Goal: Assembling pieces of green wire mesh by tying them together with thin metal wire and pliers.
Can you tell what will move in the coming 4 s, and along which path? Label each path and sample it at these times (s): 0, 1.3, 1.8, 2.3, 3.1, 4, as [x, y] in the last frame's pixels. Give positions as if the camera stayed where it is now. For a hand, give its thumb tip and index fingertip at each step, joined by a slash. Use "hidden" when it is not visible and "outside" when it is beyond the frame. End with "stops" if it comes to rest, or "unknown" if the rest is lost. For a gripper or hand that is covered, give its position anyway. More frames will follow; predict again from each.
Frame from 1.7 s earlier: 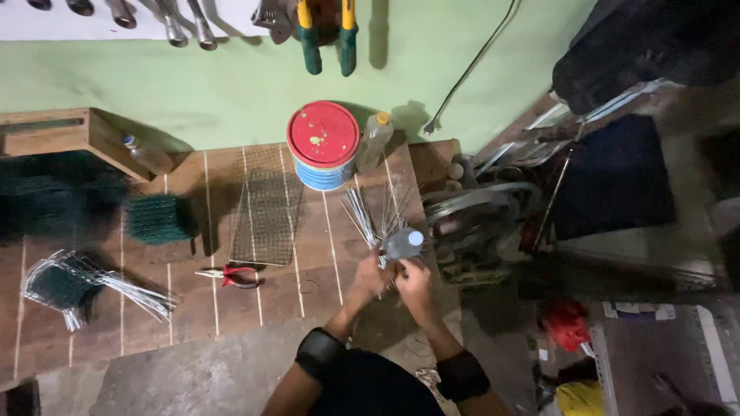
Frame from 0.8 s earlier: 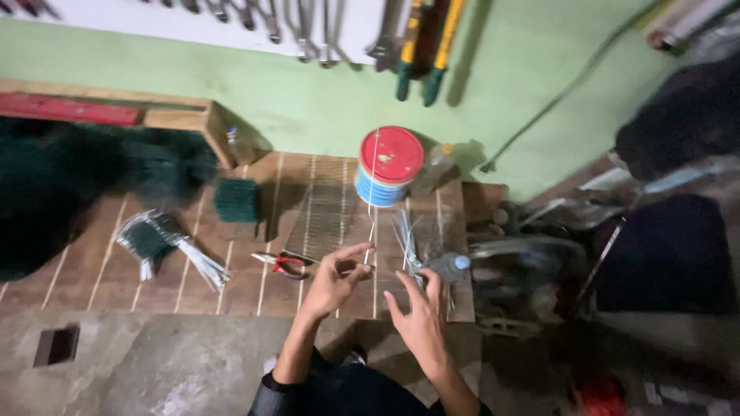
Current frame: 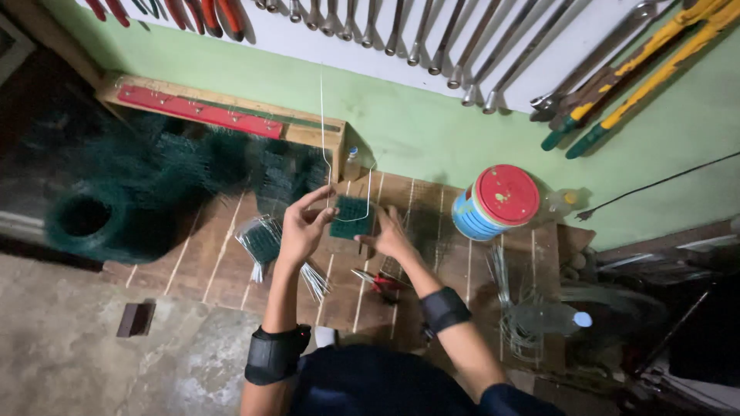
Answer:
bent metal wire frame: [336, 202] [329, 208] [367, 229] [370, 232] [387, 237] [399, 238]
small green wire mesh square: [350, 217] [416, 220] [405, 232] [395, 225] [399, 234] [410, 239]
left hand: [331, 212]/[329, 188] [321, 215]/[319, 196] [354, 222]/[355, 204] [361, 228]/[363, 213] [369, 235]/[373, 215] [415, 257]/[384, 215]
right hand: [355, 237]/[370, 199] [425, 207]/[429, 194] [435, 236]/[432, 231] [426, 232]/[433, 226] [416, 240]/[421, 243] [420, 246]/[428, 233]

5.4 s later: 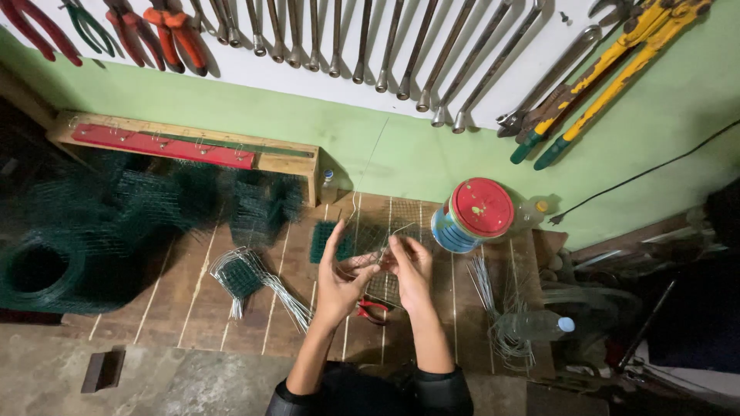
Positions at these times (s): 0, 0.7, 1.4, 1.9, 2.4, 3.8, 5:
bent metal wire frame: [353, 245] [352, 246] [348, 243] [351, 244] [347, 246] [323, 239] [310, 236]
small green wire mesh square: [365, 243] [365, 244] [362, 240] [366, 240] [361, 243] [332, 242] [321, 239]
left hand: [375, 268]/[343, 221] [367, 282]/[342, 221] [359, 270]/[335, 226] [364, 267]/[335, 225] [362, 272]/[330, 225] [340, 256]/[318, 222] [333, 255]/[312, 218]
right hand: [394, 240]/[392, 243] [391, 244]/[389, 232] [396, 243]/[394, 235] [403, 242]/[403, 238] [395, 246]/[396, 239] [363, 248]/[378, 223] [363, 240]/[364, 228]

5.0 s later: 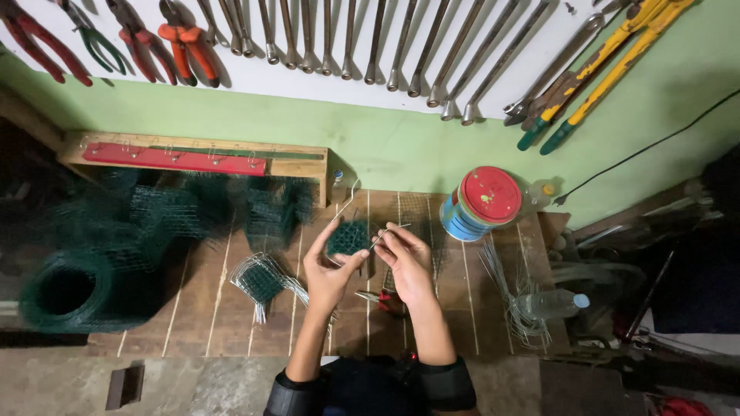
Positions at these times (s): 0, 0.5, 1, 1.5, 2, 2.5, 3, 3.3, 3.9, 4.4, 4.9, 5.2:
bent metal wire frame: [339, 237] [333, 233] [326, 229] [316, 219] [317, 210] [321, 217] [324, 224] [328, 224] [325, 222] [324, 218] [317, 219] [316, 218]
small green wire mesh square: [349, 239] [343, 238] [340, 234] [334, 226] [334, 219] [338, 221] [342, 229] [345, 229] [341, 228] [341, 224] [336, 226] [334, 227]
red-handled needle-nose pliers: [384, 300] [384, 300] [384, 300] [384, 300] [384, 300] [384, 300] [384, 300] [384, 300] [384, 300] [378, 298] [381, 299] [390, 252]
left hand: [365, 254]/[340, 219] [349, 255]/[331, 219] [345, 256]/[325, 214] [340, 245]/[317, 205] [340, 237]/[314, 201] [347, 239]/[320, 202] [354, 242]/[328, 205] [358, 245]/[331, 206] [352, 241]/[322, 207] [349, 243]/[321, 208] [342, 243]/[314, 209] [339, 245]/[311, 211]
right hand: [390, 237]/[388, 225] [389, 243]/[384, 231] [381, 244]/[372, 235] [369, 229]/[363, 223] [369, 223]/[364, 214] [380, 220]/[397, 206] [383, 224]/[402, 205] [386, 223]/[399, 214] [380, 244]/[386, 227] [379, 308]/[385, 289] [379, 309]/[384, 294] [380, 253]/[384, 246]

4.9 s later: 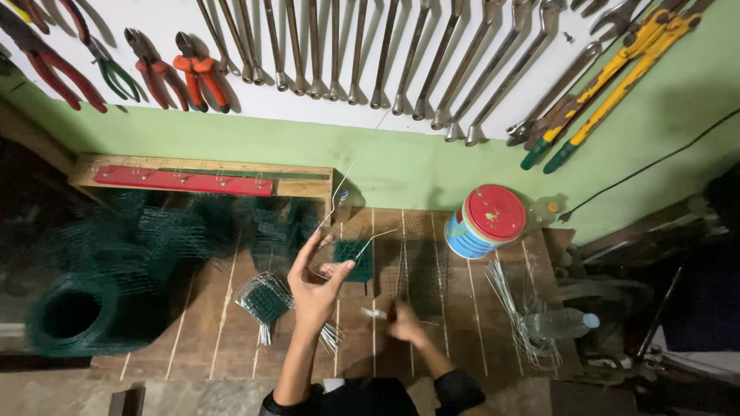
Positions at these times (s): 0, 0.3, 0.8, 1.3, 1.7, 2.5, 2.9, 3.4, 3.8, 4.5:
bent metal wire frame: [324, 240] [322, 240] [325, 246] [321, 247] [319, 248] [318, 247] [325, 246] [340, 252] [343, 249] [327, 254]
red-handled needle-nose pliers: [387, 317] [394, 271] [385, 262] [374, 262] [374, 267] [379, 265] [367, 265] [369, 264] [371, 262] [395, 267]
left hand: [349, 264]/[320, 230] [346, 266]/[317, 233] [349, 272]/[321, 236] [346, 272]/[319, 237] [341, 275]/[318, 234] [342, 279]/[320, 239] [338, 271]/[319, 256] [342, 273]/[333, 265] [345, 270]/[333, 261] [352, 282]/[328, 247]
right hand: [385, 327]/[390, 311] [386, 272]/[390, 265] [384, 264]/[389, 257] [379, 261]/[382, 254] [379, 263]/[383, 255] [378, 265]/[385, 255] [376, 267]/[366, 265] [377, 266]/[368, 268] [378, 263]/[376, 262] [392, 264]/[394, 252]

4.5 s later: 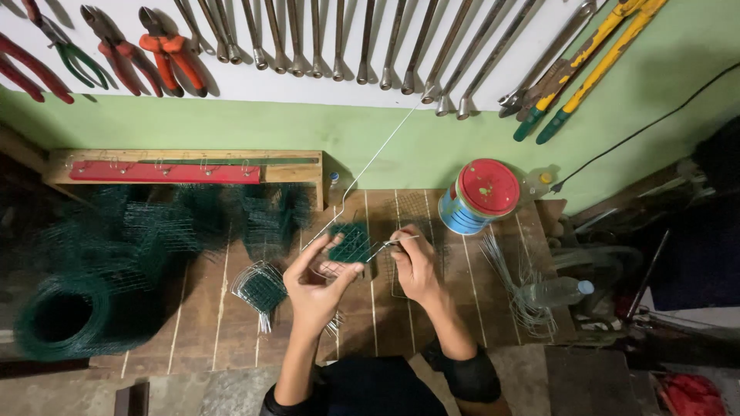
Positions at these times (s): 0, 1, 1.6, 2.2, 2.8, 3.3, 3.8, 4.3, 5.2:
bent metal wire frame: [327, 240] [337, 233] [380, 221] [396, 226] [411, 228] [418, 230] [421, 233] [402, 235] [398, 248]
small green wire mesh square: [347, 245] [357, 240] [401, 232] [415, 236] [430, 239] [438, 240] [441, 245] [422, 245] [417, 250]
red-handled needle-nose pliers: [402, 251] [421, 258] [439, 247] [451, 253] [471, 251] [474, 244] [471, 247] [471, 252] [466, 234]
left hand: [355, 268]/[328, 233] [364, 265]/[334, 225] [403, 261]/[375, 217] [414, 265]/[392, 218] [425, 266]/[409, 219] [431, 269]/[416, 221] [432, 272]/[420, 224] [431, 267]/[397, 225] [395, 258]/[380, 237]
right hand: [394, 247]/[395, 236] [407, 256]/[402, 250] [439, 251]/[427, 250] [448, 256]/[440, 260] [466, 259]/[459, 248] [468, 260]/[462, 244] [461, 261]/[457, 244] [459, 253]/[452, 240] [457, 229]/[453, 237]

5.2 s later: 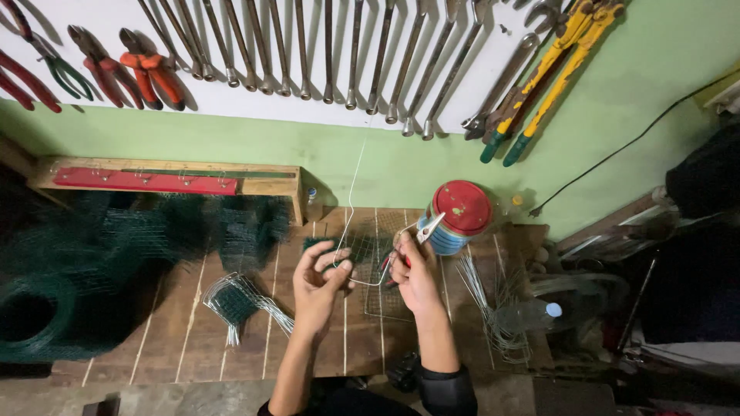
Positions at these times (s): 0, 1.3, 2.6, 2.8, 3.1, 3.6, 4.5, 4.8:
bent metal wire frame: [349, 254] [331, 246] [320, 250] [318, 250] stops
small green wire mesh square: [368, 257] [346, 232] [332, 226] [328, 225] stops
red-handled needle-nose pliers: [416, 242] [397, 231] [375, 238] [372, 236] [366, 264] [357, 268] [354, 256] [361, 259]
left hand: [345, 264]/[333, 243] [333, 254]/[330, 241] [326, 251]/[323, 237] [322, 248]/[319, 235] [314, 247]/[311, 232] stops
right hand: [407, 237]/[405, 245] [382, 227]/[378, 225] [354, 238]/[357, 221] [352, 236]/[358, 218] [347, 254]/[350, 242] [341, 257]/[345, 245] [340, 253]/[334, 243] [342, 253]/[334, 248]

